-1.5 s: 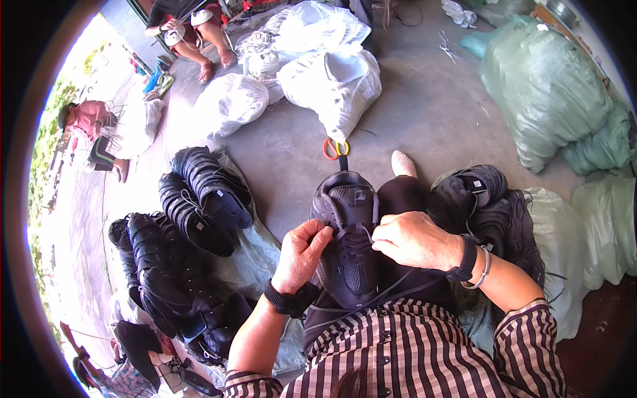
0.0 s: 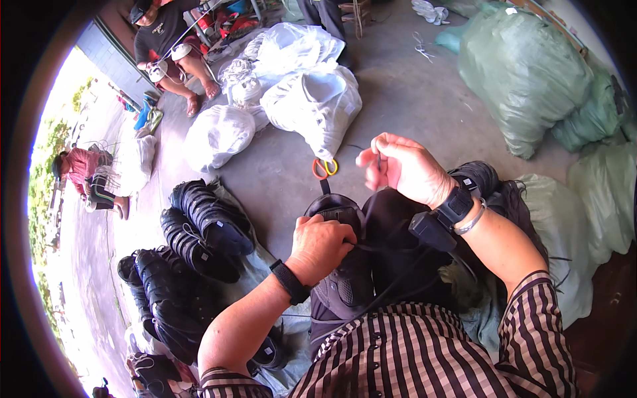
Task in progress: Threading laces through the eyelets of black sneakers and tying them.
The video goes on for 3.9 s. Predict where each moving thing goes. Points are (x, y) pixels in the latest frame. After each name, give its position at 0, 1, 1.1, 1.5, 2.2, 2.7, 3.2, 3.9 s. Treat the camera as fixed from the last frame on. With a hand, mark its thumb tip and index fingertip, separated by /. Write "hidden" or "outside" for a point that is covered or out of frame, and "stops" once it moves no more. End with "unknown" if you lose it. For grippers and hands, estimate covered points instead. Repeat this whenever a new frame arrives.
black shoelace: (362, 234) (364, 231) (359, 233) (323, 254) (361, 229) (388, 197) (441, 209) (341, 241)
left hand: (350, 248)/(352, 240) (309, 254)/(316, 242) (309, 258)/(314, 245) (312, 258)/(310, 249) (335, 254)/(328, 247) (312, 260)/(305, 256) (369, 222)/(378, 225) (158, 254)/(162, 251)
right hand: (381, 140)/(376, 147) (427, 181)/(431, 181) (392, 215)/(395, 209) (328, 244)/(328, 243) (362, 195)/(368, 202) (517, 101)/(522, 103) unknown

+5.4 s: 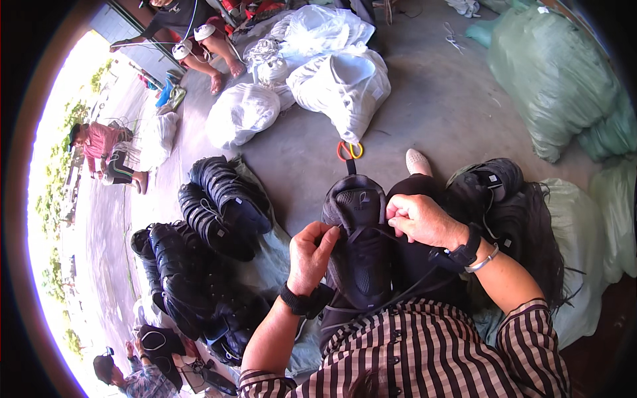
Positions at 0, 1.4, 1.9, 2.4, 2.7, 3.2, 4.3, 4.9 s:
black shoelace: (360, 231) (362, 200) (373, 199) (367, 217) (351, 223) (346, 229) (334, 230) (347, 230)
left hand: (336, 229)/(335, 235) (357, 193)/(349, 192) (371, 198)/(389, 209) (275, 191)/(284, 190) (190, 207)/(198, 206) (205, 227)/(202, 210) (185, 229)/(186, 217) (313, 214)/(315, 206)
right hand: (392, 221)/(392, 221) (369, 206)/(376, 207) (380, 215)/(378, 234) (471, 146)/(465, 161) (410, 176)/(406, 182) (394, 218)/(395, 214) (390, 213)/(388, 203) (376, 212)/(382, 210)

